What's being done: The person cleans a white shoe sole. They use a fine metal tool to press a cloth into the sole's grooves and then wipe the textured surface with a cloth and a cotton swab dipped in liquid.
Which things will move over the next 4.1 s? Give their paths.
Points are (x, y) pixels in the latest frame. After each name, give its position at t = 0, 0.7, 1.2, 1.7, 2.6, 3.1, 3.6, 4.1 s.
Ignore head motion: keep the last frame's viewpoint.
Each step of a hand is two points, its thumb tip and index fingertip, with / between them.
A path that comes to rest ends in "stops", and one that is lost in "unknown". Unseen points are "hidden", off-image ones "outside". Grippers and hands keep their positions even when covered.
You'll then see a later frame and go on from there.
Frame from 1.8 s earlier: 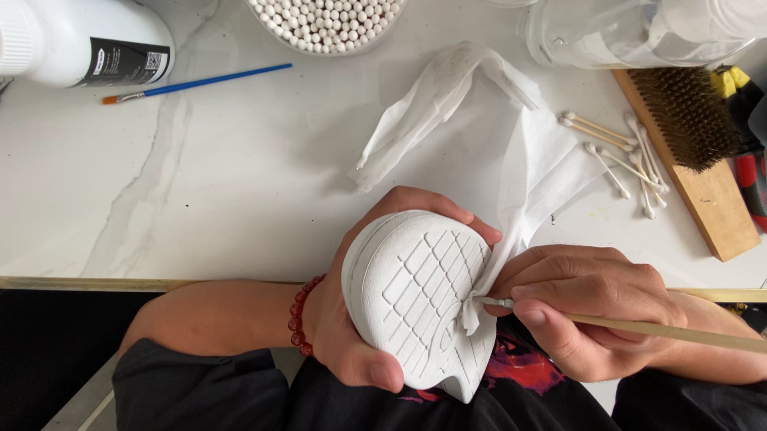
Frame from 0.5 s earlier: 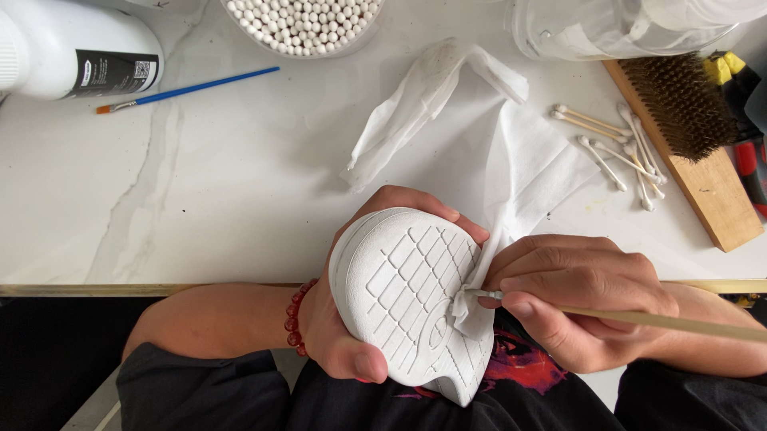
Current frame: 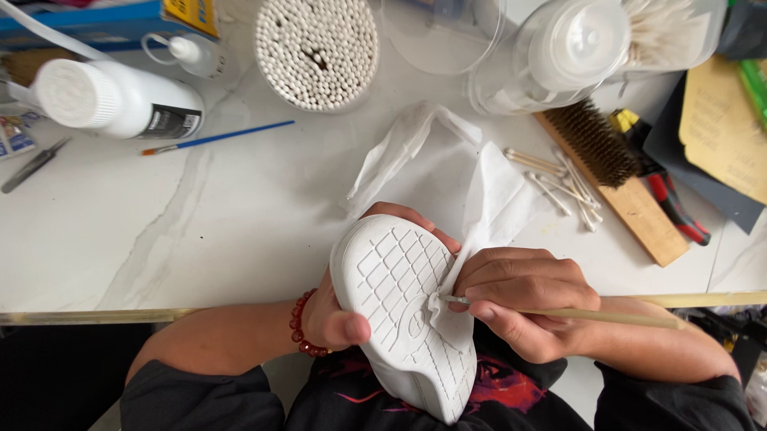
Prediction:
white sneaker: (407, 314) (401, 352) (404, 356) (403, 358) (399, 333) (400, 335) (389, 332) (382, 334)
fine metal tool with wooden handle: (561, 312) (551, 329) (557, 324) (568, 329) (562, 317) (568, 263) (581, 336) (565, 330)
white cloth wipe: (489, 215) (478, 251) (477, 246) (478, 247) (474, 246) (482, 251) (479, 248) (486, 240)
left hand: (365, 329)/(425, 229) (342, 332)/(422, 231) (346, 338)/(426, 237) (341, 350)/(420, 235) (349, 340)/(417, 233) (325, 352)/(426, 236) (297, 342)/(416, 229) (283, 345)/(409, 235)
right hand: (481, 304)/(474, 297) (476, 320)/(468, 319) (478, 310)/(473, 315) (486, 309)/(482, 314) (484, 292)/(483, 300) (536, 280)/(518, 289) (541, 324)/(512, 297) (506, 299)/(513, 301)

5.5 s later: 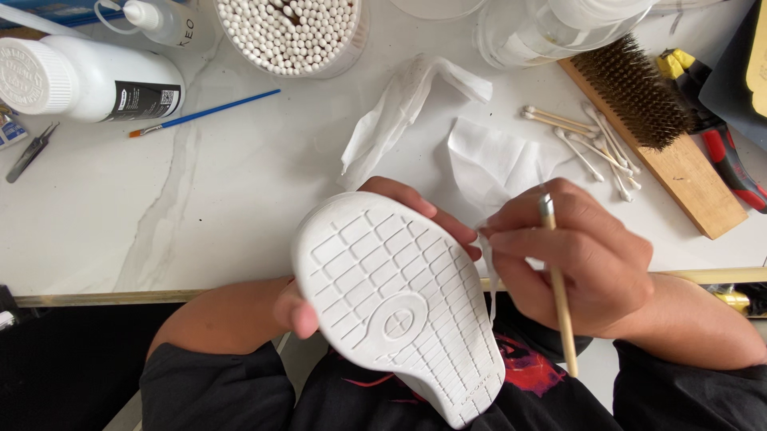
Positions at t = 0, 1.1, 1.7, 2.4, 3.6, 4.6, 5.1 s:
white sneaker: (401, 309) (396, 309) (394, 313) (403, 304) (413, 342) (431, 396) (458, 414)
fine metal tool with wooden handle: (558, 281) (568, 309) (565, 313) (568, 308) (557, 345) outside outside
white cloth wipe: (497, 180) (499, 183) (494, 189) (519, 345) (489, 371) outside (489, 425)
left hand: (291, 332)/(432, 206) (284, 332)/(427, 210) (283, 337)/(426, 213) (295, 287)/(429, 193) (303, 266)/(427, 213) (367, 296)/(397, 223) (471, 380)/(449, 301)
right hand: (493, 227)/(506, 227) (487, 292)/(506, 290) (499, 295)/(509, 285) (493, 312)/(494, 302) (467, 311)/(482, 315) (490, 401)/(493, 429) (497, 388)/(514, 419)

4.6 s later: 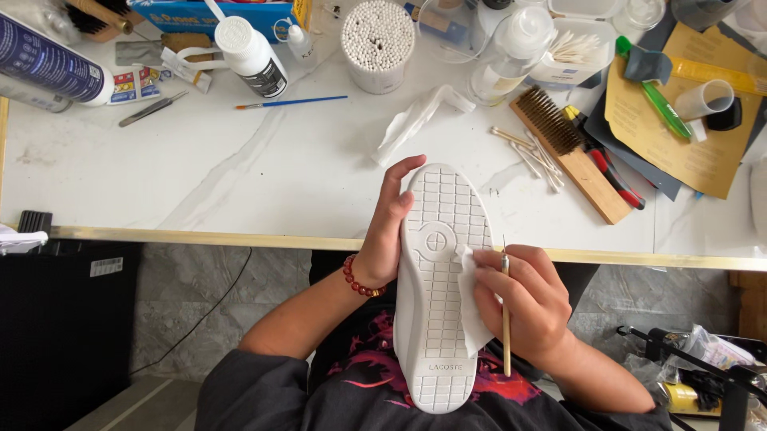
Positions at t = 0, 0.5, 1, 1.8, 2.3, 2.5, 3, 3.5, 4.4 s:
white sneaker: (441, 285) (460, 296) (467, 263) (465, 247) (466, 247) (465, 249) (463, 247) (468, 241) (438, 292)
fine metal tool with wooden handle: (506, 308) (523, 300) (591, 307) (562, 314) (567, 305) (567, 305) (559, 314) (576, 312) (542, 307)
white cloth wipe: (475, 299) (481, 290) (506, 267) (506, 262) (507, 261) (507, 261) (517, 262) (501, 262) (479, 262)
left hand: (408, 198)/(425, 167) (468, 278)/(455, 212) (459, 265)/(448, 202) (456, 274)/(448, 201) (460, 282)/(449, 205) (460, 283)/(450, 208) (456, 278)/(447, 208) (461, 281)/(446, 181) (446, 339)/(444, 243)
right hand: (481, 272)/(483, 268) (485, 261)/(495, 261) (574, 282)/(557, 274) (540, 302)/(542, 296) (560, 293)/(558, 293) (555, 289)/(549, 289) (552, 311)/(538, 304) (539, 277)/(537, 282) (486, 300)/(495, 289)

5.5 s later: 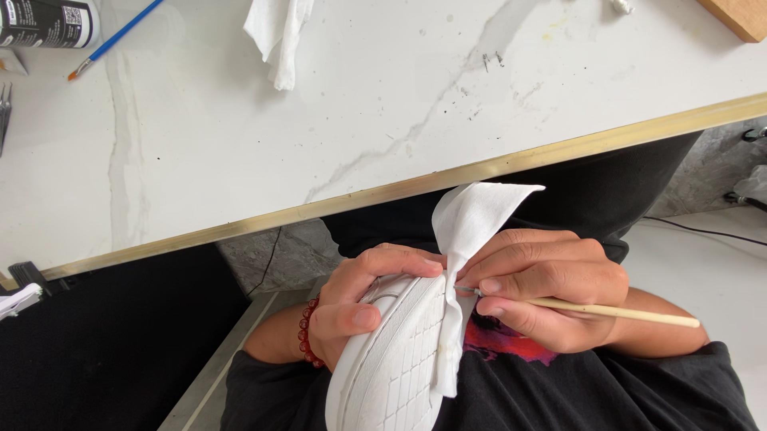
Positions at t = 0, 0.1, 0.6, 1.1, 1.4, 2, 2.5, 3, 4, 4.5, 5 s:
white sneaker: (393, 353) (393, 354) (392, 356) (394, 357) (394, 349) (388, 344) (392, 342) (390, 339) (388, 338) (387, 341) (390, 334)
fine metal tool with wooden handle: (578, 308) (580, 306) (577, 334) (589, 318) (582, 333) (586, 287) (595, 321) (578, 331) (585, 306) (585, 316) (596, 272)
left hand: (421, 366)/(385, 299) (415, 362)/(384, 297) (414, 358)/(394, 305) (395, 333)/(403, 301) (409, 334)/(395, 294) (409, 335)/(387, 276) (407, 323)/(400, 290) (410, 326)/(395, 277) (398, 329)/(384, 269) (400, 331)/(390, 282) (406, 334)/(391, 271)
right hand: (485, 309)/(497, 294) (487, 310)/(499, 296) (468, 305)/(485, 283) (486, 314)/(498, 299) (471, 296)/(494, 281) (485, 285)/(491, 273) (480, 295)/(498, 278) (468, 285)/(494, 275) (473, 285)/(487, 272) (473, 289)/(491, 275) (492, 286)/(502, 273)

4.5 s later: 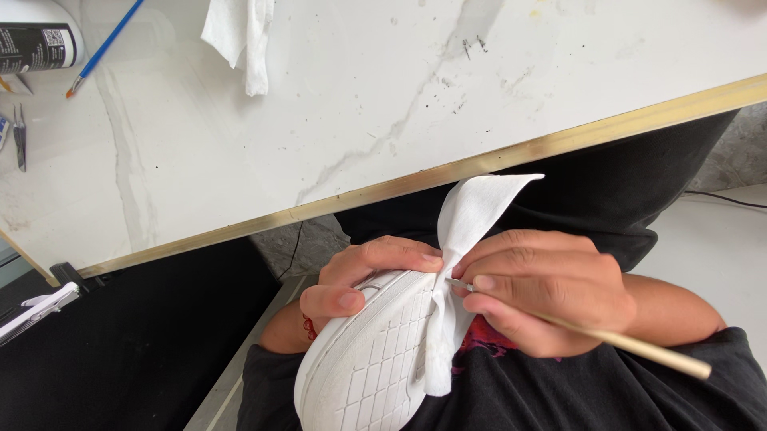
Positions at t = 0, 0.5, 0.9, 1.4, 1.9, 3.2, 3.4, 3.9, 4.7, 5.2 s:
white sneaker: (369, 350) (369, 344) (372, 343) (369, 341) (365, 289) (373, 315) (371, 316) (377, 323) (371, 296) (375, 301)
fine metal tool with wooden handle: (578, 327) (592, 279) (559, 329) (526, 323) (539, 312) (537, 315) (536, 311) (521, 304) (482, 274) (561, 290)
white cloth wipe: (458, 257) (460, 257) (459, 250) (461, 247) (476, 238) (485, 221) (473, 257) (454, 305) (432, 296) (436, 282)
left hand: (388, 337)/(367, 293) (392, 341)/(365, 283) (394, 335)/(365, 270) (396, 334)/(364, 269) (321, 321)/(348, 213) (359, 238)/(437, 244) (389, 344)/(361, 231) (376, 253)/(440, 243) (399, 323)/(369, 251) (386, 281)/(368, 255)
right hand: (461, 295)/(479, 281) (481, 292)/(490, 279) (466, 285)/(486, 272) (463, 318)/(470, 295) (470, 295)/(486, 281) (458, 294)/(470, 291) (464, 303)/(473, 284) (433, 308)/(451, 276) (413, 276)/(425, 251) (465, 313)/(450, 259)

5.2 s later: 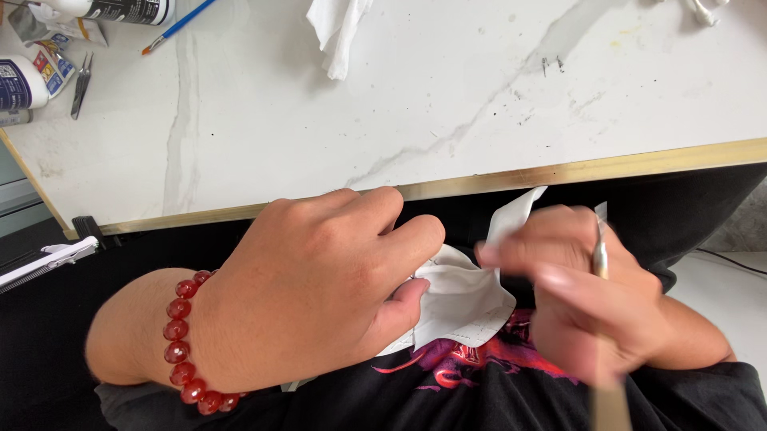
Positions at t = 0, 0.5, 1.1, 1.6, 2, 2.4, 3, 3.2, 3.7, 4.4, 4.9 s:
white sneaker: (401, 305) (405, 298) (400, 319) (386, 336) (388, 333) (388, 340) (390, 341) (390, 338) (387, 333) (387, 331) (379, 338)
fine metal tool with wooden handle: (603, 317) (554, 353) (552, 358) (519, 370) (541, 364) (520, 367) (594, 363) (538, 359) (509, 371) (525, 363) (546, 372)
white cloth wipe: (467, 293) (470, 286) (482, 288) (478, 279) (479, 284) (487, 281) (484, 286) (486, 282) (484, 280) (479, 277) (477, 278)
left hand: (414, 286)/(400, 258) (418, 291)/(403, 273) (378, 387)/(424, 254) (321, 415)/(405, 285) (331, 402)/(411, 291) (334, 412)/(410, 296) (335, 406)/(413, 297) (340, 411)/(415, 298) (317, 411)/(410, 282) (319, 404)/(410, 283) outside/(412, 308)
right hand: (497, 328)/(485, 272) (477, 308)/(511, 306) (488, 299)/(522, 307) (463, 319)/(495, 324) (480, 317)/(509, 321) (466, 328)/(499, 332) (497, 322)/(519, 316) (478, 327)/(511, 323) (459, 356)/(500, 345) (464, 311)/(508, 319) (476, 326)/(504, 328)

